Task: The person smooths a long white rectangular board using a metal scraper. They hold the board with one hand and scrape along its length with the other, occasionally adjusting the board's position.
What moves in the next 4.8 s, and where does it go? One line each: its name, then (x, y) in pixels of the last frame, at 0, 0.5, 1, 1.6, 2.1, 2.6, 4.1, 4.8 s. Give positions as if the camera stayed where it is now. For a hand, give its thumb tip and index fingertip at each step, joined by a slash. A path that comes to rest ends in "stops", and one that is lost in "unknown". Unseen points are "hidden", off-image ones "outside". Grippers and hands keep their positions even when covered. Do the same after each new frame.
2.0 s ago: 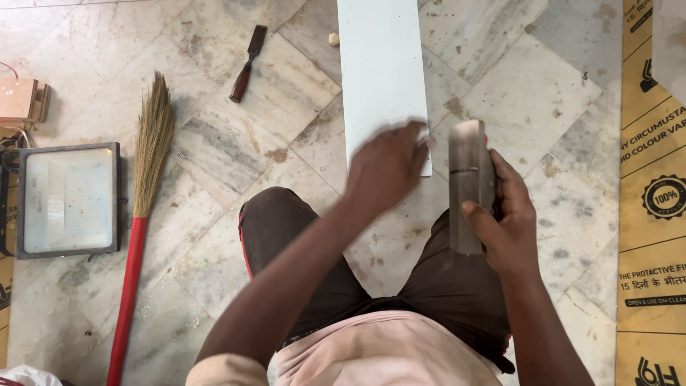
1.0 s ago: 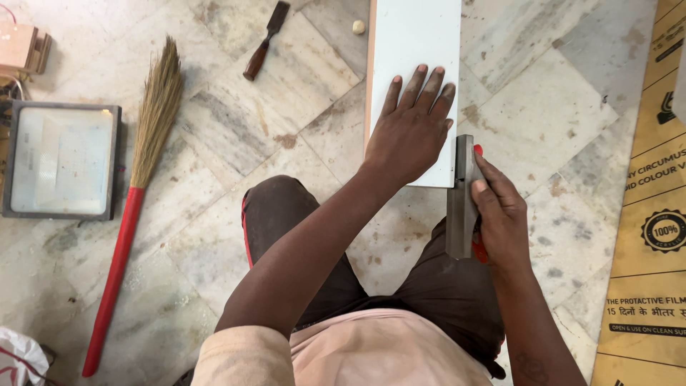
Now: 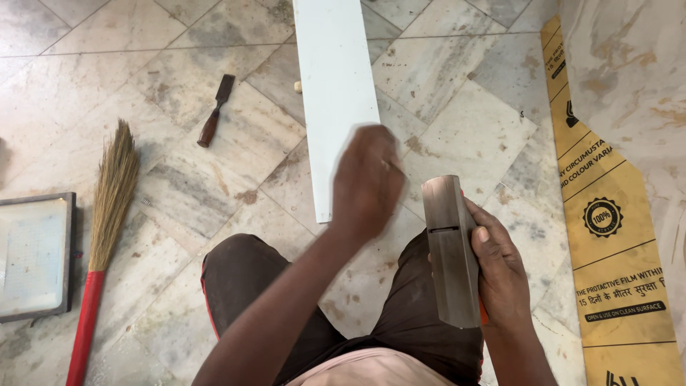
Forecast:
metal hand plane with red knob: (451, 251) (406, 233) (402, 225) (391, 144) (394, 181) (373, 46) (396, 261) (391, 244)
long white board: (340, 109) (343, 123) (335, 127) (332, 117) (331, 102) (329, 84) (333, 180) (335, 164)
left hand: (403, 162)/(398, 163) (375, 155)/(362, 122) (373, 157)/(360, 122) (368, 155)/(359, 121) (370, 155)/(359, 119) (370, 156)/(359, 121) (328, 292)/(305, 293) (353, 122)/(345, 94)
right hand: (479, 227)/(459, 202) (420, 213)/(412, 198) (411, 202)/(404, 188) (393, 121)/(388, 115) (402, 159)/(398, 148) (374, 24)/(368, 20) (402, 240)/(394, 229) (390, 224)/(387, 201)

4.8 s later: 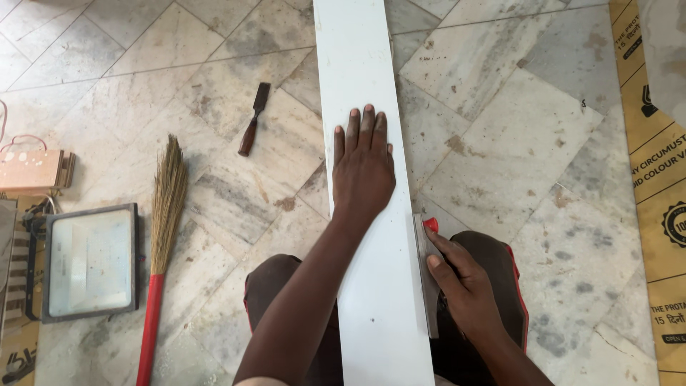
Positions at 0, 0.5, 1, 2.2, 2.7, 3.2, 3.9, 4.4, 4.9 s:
metal hand plane with red knob: (430, 274) (403, 120) (409, 147) (420, 220) (397, 86) (401, 101) (403, 128) (407, 39) (462, 192)
long white board: (369, 193) (357, 149) (361, 166) (361, 152) (358, 128) (362, 148) (359, 132) (369, 139) (402, 200)
left hand: (386, 144)/(377, 114) (376, 153)/(374, 118) (367, 151)/(363, 115) (368, 151)/(367, 116) (372, 149)/(368, 115) (369, 145)/(369, 113) (373, 149)/(370, 116) (371, 152)/(382, 116) (414, 201)/(414, 204)
right hand: (429, 254)/(425, 226) (405, 99)/(405, 87) (412, 128)/(415, 122) (419, 197)/(418, 176) (393, 60)/(396, 49) (400, 76)/(402, 68) (401, 113)/(402, 94) (415, 5)/(410, 23) (472, 167)/(461, 158)

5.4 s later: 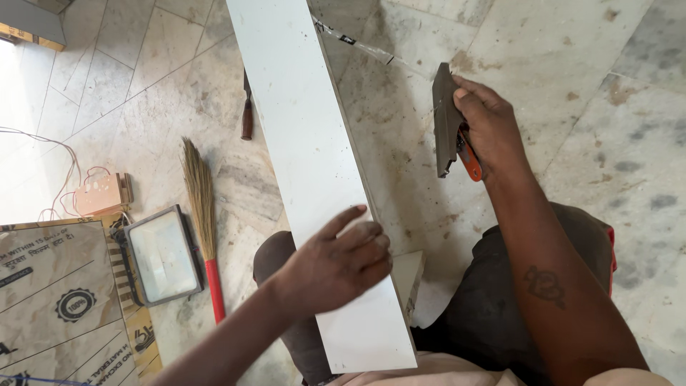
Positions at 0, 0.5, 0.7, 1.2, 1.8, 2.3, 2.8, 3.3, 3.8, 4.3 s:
metal hand plane with red knob: (449, 120) (450, 118) (448, 118) (440, 122) (443, 297) (427, 384) (477, 378) outside outside outside
long white board: (319, 184) (319, 184) (319, 184) (319, 184) (317, 221) (303, 228) (292, 260) stops
left hand: (379, 266)/(384, 259) (398, 365)/(409, 347) (405, 384)/(412, 371) (407, 378)/(420, 363) (390, 307)/(382, 275) (373, 301)/(370, 289) (412, 373)/(407, 343) (459, 359)/(448, 349) outside (368, 276)/(358, 226)
right hand: (458, 92)/(449, 82) (460, 90)/(451, 79) (458, 92)/(448, 82) (448, 97)/(439, 86) (441, 276)/(431, 252) (435, 376)/(429, 344) (498, 356)/(483, 327) (531, 374)/(510, 329) (539, 382)/(501, 324) (489, 372)/(482, 331)

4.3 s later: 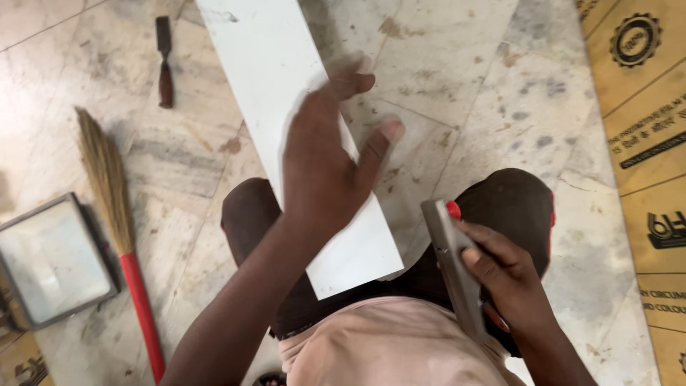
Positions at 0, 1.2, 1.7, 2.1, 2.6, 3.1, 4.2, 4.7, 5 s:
metal hand plane with red knob: (457, 270) (418, 271) (390, 196) (430, 290) (420, 273) (379, 178) (359, 140) outside (333, 83)
long white board: (303, 144) (307, 180) (306, 179) (310, 185) (308, 183) (299, 169) (277, 119) (260, 79) (261, 56)
left hand: (378, 138)/(358, 100) (337, 171)/(321, 133) (335, 168)/(322, 131) (335, 168)/(321, 131) (338, 167)/(322, 132) (339, 172)/(323, 134) (335, 177)/(321, 134) (330, 173)/(322, 133) (253, 1)/outside
right hand: (468, 250)/(453, 225) (422, 247)/(413, 226) (385, 173)/(391, 155) (436, 269)/(424, 244) (427, 251)/(417, 230) (374, 149)/(376, 132) (357, 111)/(355, 104) outside (326, 47)/(328, 48)

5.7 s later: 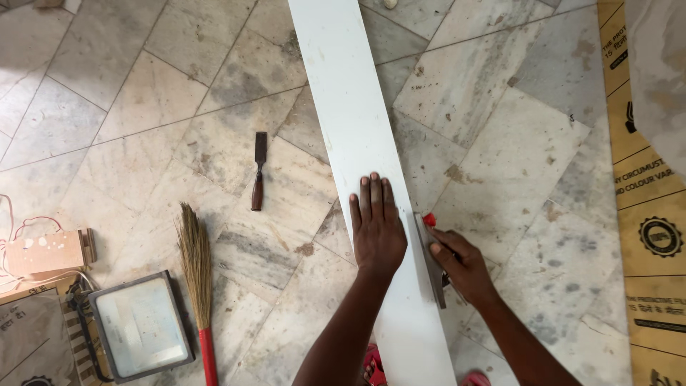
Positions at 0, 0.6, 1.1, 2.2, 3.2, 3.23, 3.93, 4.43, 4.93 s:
metal hand plane with red knob: (433, 261) (422, 230) (419, 226) (380, 65) (512, 158) (516, 157) (535, 179) (448, 192) (419, 223)
long white board: (372, 193) (358, 141) (362, 169) (352, 120) (363, 160) (363, 160) (363, 160) (363, 160) (369, 190)
left hand: (393, 215)/(382, 180) (394, 208)/(383, 177) (391, 212)/(380, 181) (355, 74)/(340, 45) (389, 111)/(385, 111) (393, 108)/(390, 106) (545, 41)/(541, 30) (433, 65)/(426, 50) (363, 108)/(346, 83)
right hand: (434, 246)/(429, 229) (422, 218)/(417, 198) (417, 214)/(412, 196) (381, 55)/(378, 49) (532, 139)/(521, 132) (537, 138)/(527, 131) (553, 144)/(541, 144) (451, 180)/(439, 176) (422, 212)/(415, 201)

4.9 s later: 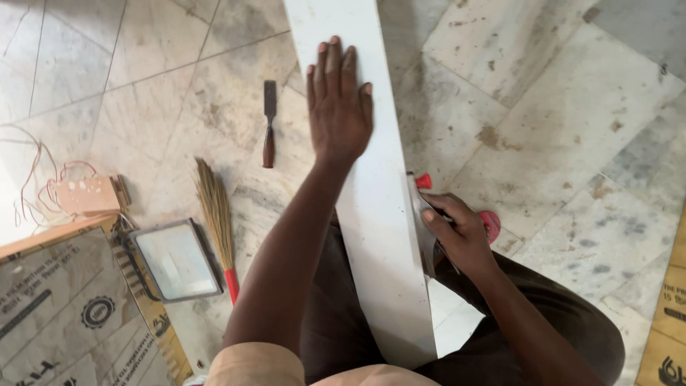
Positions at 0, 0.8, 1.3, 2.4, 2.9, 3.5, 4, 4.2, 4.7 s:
metal hand plane with red knob: (422, 225) (417, 172) (411, 123) (397, 62) (429, 263) (399, 62) (400, 58) (407, 144) outside
long white board: (370, 182) (367, 167) (366, 160) (364, 160) (369, 168) (360, 119) (357, 110) (349, 88) (338, 31)
left hand: (365, 83)/(346, 48) (362, 87)/(351, 46) (363, 88)/(352, 47) (363, 89)/(352, 47) (363, 87)/(352, 47) (366, 93)/(353, 48) (361, 75)/(349, 33) outside outside
right hand: (427, 214)/(422, 197) (415, 155)/(416, 143) (410, 112)/(412, 102) (397, 43)/(397, 37) (429, 256)/(432, 239) (398, 38)/(403, 30) (399, 37)/(403, 25) (405, 119)/(406, 105) outside

